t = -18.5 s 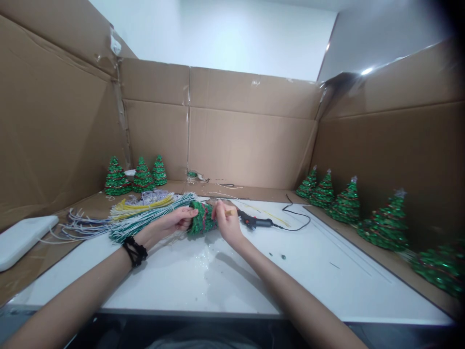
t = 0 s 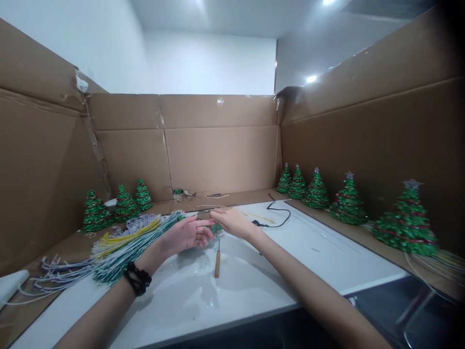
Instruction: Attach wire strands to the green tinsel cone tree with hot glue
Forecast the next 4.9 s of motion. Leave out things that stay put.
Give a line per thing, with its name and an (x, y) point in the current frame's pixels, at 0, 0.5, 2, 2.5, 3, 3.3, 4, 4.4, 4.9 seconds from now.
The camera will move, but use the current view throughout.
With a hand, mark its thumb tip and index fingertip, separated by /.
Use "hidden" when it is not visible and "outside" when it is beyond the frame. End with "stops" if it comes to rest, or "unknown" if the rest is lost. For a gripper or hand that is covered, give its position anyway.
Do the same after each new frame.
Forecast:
green tinsel cone tree: (211, 231) (211, 231) (196, 232) (193, 233) (200, 230) stops
left hand: (200, 216)/(216, 225) (199, 220)/(215, 223) (191, 223)/(194, 224) (193, 223)/(196, 225) (193, 222)/(196, 224) (193, 223)/(196, 224) (204, 223)/(205, 221) (205, 223)/(205, 225) (204, 223)/(203, 228)
right hand: (215, 219)/(216, 224) (213, 214)/(216, 221) (200, 237)/(204, 241) (200, 237)/(199, 238) (242, 197)/(241, 202) (249, 201)/(246, 204) (204, 219)/(206, 225) (207, 218)/(208, 229) (207, 217)/(209, 231)

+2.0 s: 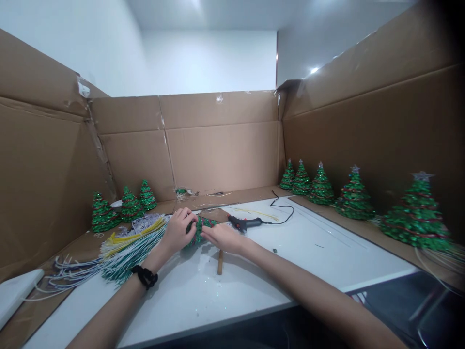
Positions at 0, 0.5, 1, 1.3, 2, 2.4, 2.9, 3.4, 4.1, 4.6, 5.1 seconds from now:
pale yellow wire strand: hidden hidden hidden hidden hidden hidden hidden hidden (245, 209) (250, 210) (244, 187)
left hand: (193, 222)/(197, 223) (195, 222)/(198, 224) (195, 221)/(198, 223) (195, 221)/(198, 223) (205, 222)/(207, 219) (207, 221)/(207, 224) (206, 222)/(205, 226) (205, 222)/(206, 226) (212, 231)/(211, 234) (217, 238)/(217, 241) (216, 237)/(219, 235)
right hand: (202, 235)/(207, 239) (203, 235)/(201, 237) (244, 195)/(243, 199) (251, 199)/(248, 201) (206, 218)/(208, 223) (208, 216)/(210, 228) (208, 216)/(211, 230) (208, 217)/(210, 230) (255, 206)/(253, 202) (261, 212)/(263, 212) (254, 195)/(251, 196)

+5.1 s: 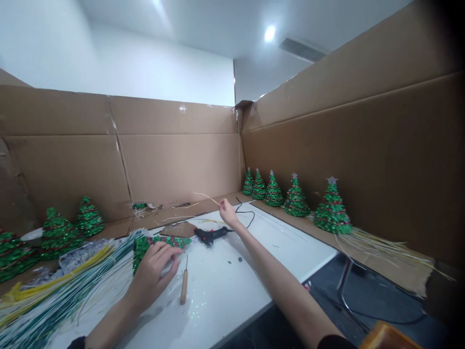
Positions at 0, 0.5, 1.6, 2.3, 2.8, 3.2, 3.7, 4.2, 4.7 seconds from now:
pale yellow wire strand: (209, 198) (156, 258) hidden hidden (160, 224) (163, 242) (169, 250) (175, 251) (188, 239)
left hand: (178, 260)/(182, 256) (144, 237)/(153, 251) unknown
right hand: (219, 205)/(217, 206) (163, 258)/(167, 261) unknown

